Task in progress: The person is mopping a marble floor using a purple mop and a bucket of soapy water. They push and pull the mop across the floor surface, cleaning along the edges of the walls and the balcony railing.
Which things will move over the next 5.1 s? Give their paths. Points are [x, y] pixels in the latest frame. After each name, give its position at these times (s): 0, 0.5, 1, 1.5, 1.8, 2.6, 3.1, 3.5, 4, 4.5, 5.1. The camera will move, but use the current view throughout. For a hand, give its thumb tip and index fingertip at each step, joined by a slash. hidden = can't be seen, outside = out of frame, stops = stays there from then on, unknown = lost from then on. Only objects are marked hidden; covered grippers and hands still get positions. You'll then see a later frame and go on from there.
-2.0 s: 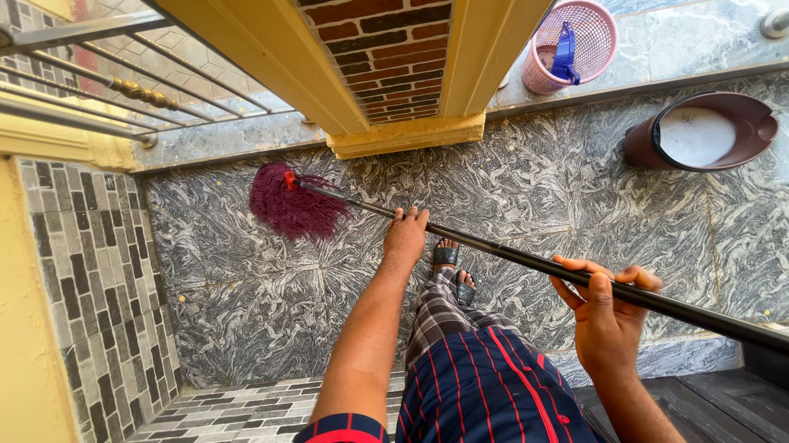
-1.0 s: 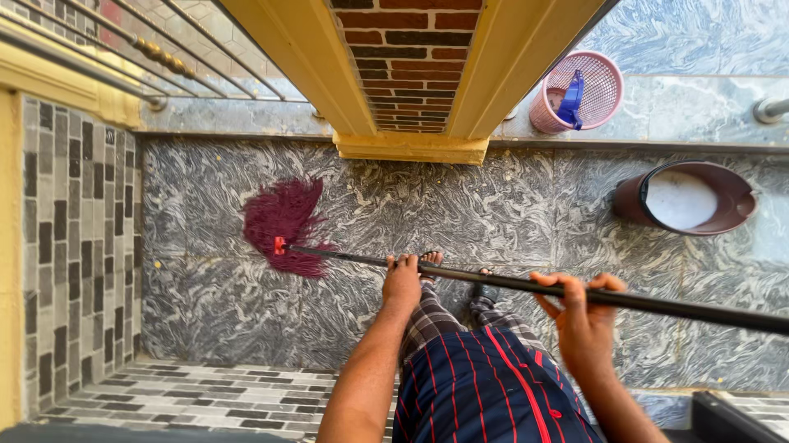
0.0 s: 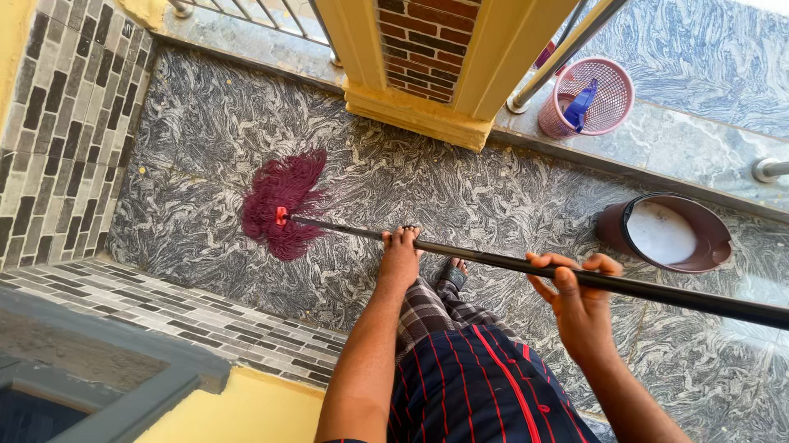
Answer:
purple string mop with black handle: [284, 213] [330, 229] [256, 253] [305, 252] [322, 253] [365, 260] [380, 275] [382, 283] [407, 282] [306, 301] [374, 288]
left hand: [422, 248]/[408, 232] [499, 259]/[493, 244] [391, 275]/[391, 264] [474, 295]/[473, 283] [481, 301]/[477, 289] [522, 313]/[518, 293] [520, 318]/[512, 308] [530, 323]/[523, 307] [574, 317]/[563, 306] [438, 330]/[437, 320] [533, 337]/[531, 327]
right hand: [565, 270]/[583, 264] [775, 289]/[726, 289] [515, 284]/[533, 281] [653, 340]/[697, 333] [613, 321]/[600, 284] [677, 367]/[644, 355] [652, 353]/[616, 346] [683, 374]/[647, 364] [762, 358]/[718, 357] [543, 367]/[516, 362] [709, 417]/[669, 411]

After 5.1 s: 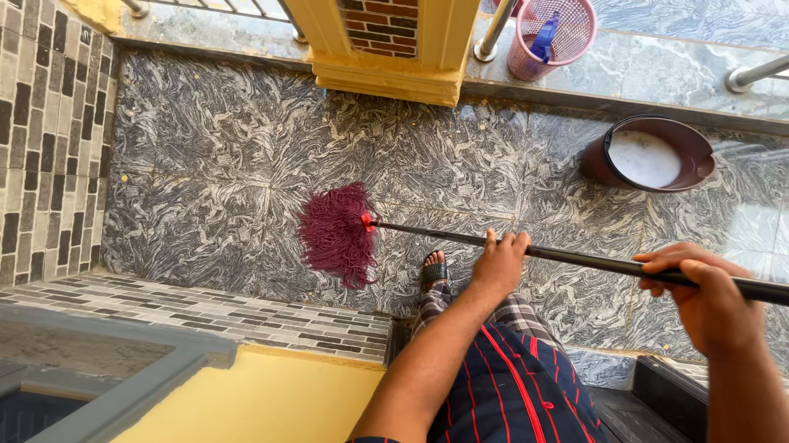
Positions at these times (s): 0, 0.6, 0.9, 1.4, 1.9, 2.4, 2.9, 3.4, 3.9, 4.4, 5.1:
purple string mop with black handle: [357, 225] [377, 208] [461, 200] [445, 193] [486, 143] [401, 88] [459, 58] [423, 97] [487, 113] [450, 176] [453, 211]
left hand: [522, 252]/[519, 242] [489, 249]/[491, 237] [590, 254]/[590, 238] [549, 242]/[540, 227] [622, 202]/[622, 195] [501, 161]/[500, 150] [599, 127]/[591, 122] [549, 151]/[536, 140] [640, 145]/[628, 133] [565, 193]/[557, 181] [617, 192]/[600, 185]
right hand: [690, 263]/[654, 270] [641, 271]/[613, 271] outside/[763, 286] [706, 261]/[676, 260] outside [644, 162]/[621, 161] outside/[774, 121] [716, 102]/[691, 111] outside [741, 143]/[713, 154] outside

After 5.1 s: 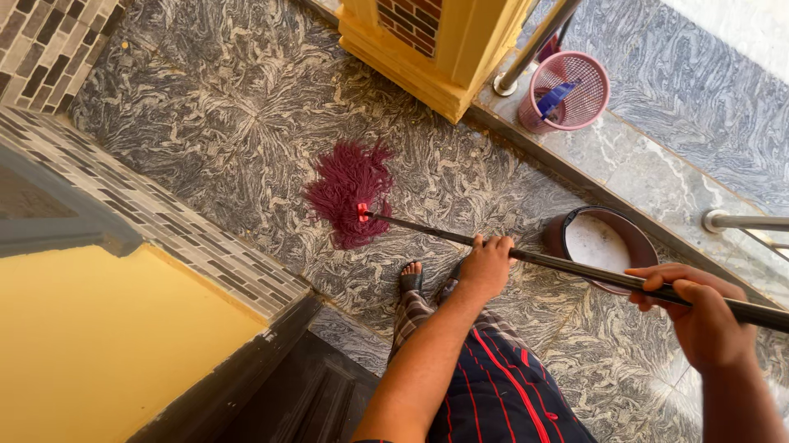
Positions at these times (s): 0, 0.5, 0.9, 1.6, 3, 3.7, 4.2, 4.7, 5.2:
purple string mop with black handle: [359, 207] [261, 227] [283, 248] [242, 248] [376, 294] [381, 207] [425, 186] [400, 192] [470, 251]
left hand: [516, 259]/[507, 247] [394, 273]/[389, 261] [441, 283]/[432, 273] [381, 280]/[376, 268] [487, 319]/[484, 304] [485, 251]/[483, 235] [568, 241]/[568, 224] [521, 225]/[517, 216] [613, 292]/[609, 279]
right hand: [687, 285]/[652, 285] [482, 291]/[461, 293] [564, 308]/[537, 311] [469, 302]/[450, 305] [634, 382]/[614, 386] [624, 296]/[606, 299] [781, 288]/[751, 290] [687, 251]/[667, 258] outside

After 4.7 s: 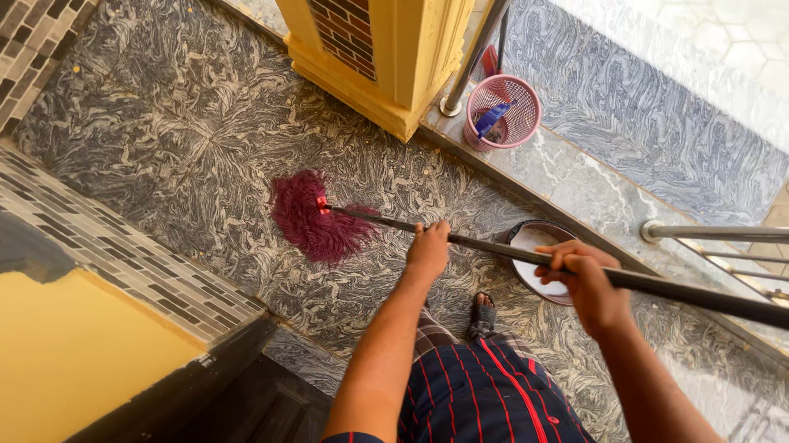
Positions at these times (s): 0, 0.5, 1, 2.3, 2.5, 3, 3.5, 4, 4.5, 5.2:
purple string mop with black handle: [319, 209] [391, 266] [393, 294] [400, 354] [424, 342] [372, 391] [454, 397] [424, 436] [324, 406] outside
left hand: [448, 239]/[444, 231] [538, 303]/[533, 291] [507, 316]/[501, 305] [533, 390]/[531, 380] [572, 396]/[563, 381] [489, 407]/[483, 390] [589, 409]/[584, 399] [554, 425]/[551, 418] [437, 369]/[436, 363] [428, 371]/[419, 364]
right hand: [572, 261]/[555, 269] [730, 356]/[705, 358] [652, 366]/[634, 371] outside outside outside outside outside outside [510, 410]/[493, 418]

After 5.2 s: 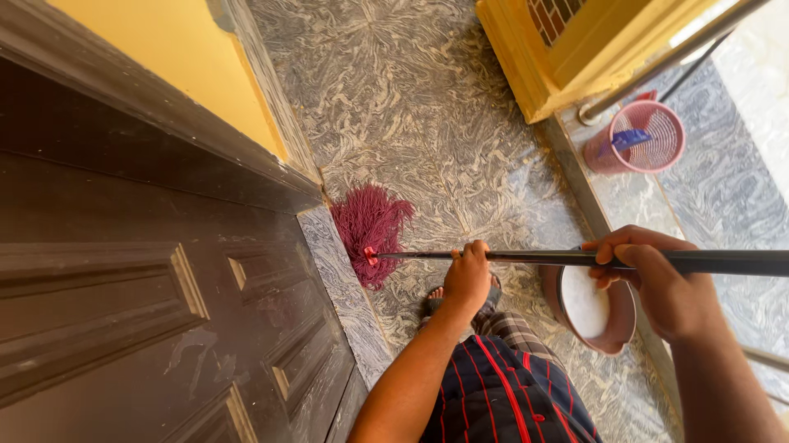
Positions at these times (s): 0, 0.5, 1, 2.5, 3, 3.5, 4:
purple string mop with black handle: [371, 249] [355, 200] [387, 260] [316, 311] [360, 438] [331, 369] [299, 297]
left hand: [485, 261]/[481, 250] [458, 181]/[455, 174] [471, 192]/[465, 188] [405, 216]/[392, 218] [419, 329]/[403, 328] [397, 253]/[386, 249] [355, 186]/[342, 182]
right hand: [631, 249]/[601, 256] [577, 119]/[558, 138] [548, 62]/[540, 85] [460, 79]/[458, 102] [421, 239]/[423, 254] [423, 145]/[421, 162] outside/[354, 35]

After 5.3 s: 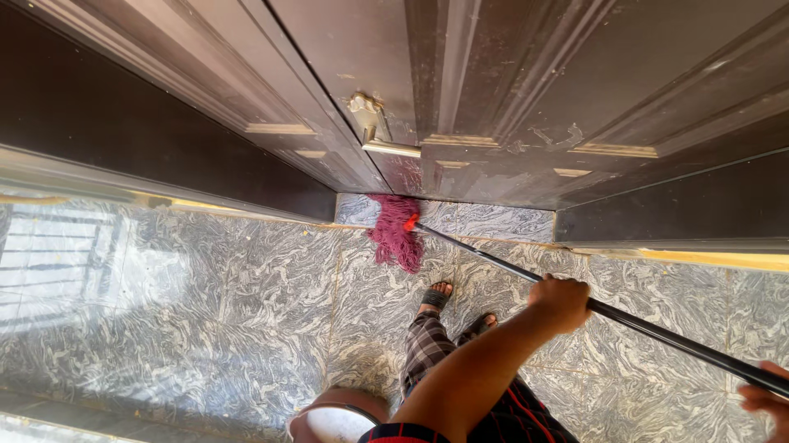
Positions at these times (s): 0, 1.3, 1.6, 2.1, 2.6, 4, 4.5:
purple string mop with black handle: [404, 226] [390, 207] [369, 205] [501, 223] [611, 235] [466, 216] [622, 235]
left hand: [588, 310]/[573, 303] [549, 287]/[544, 272] [491, 271]/[494, 252] [649, 309]/[643, 289] [787, 355]/[779, 335] [607, 301]/[610, 284] [778, 356]/[779, 338]

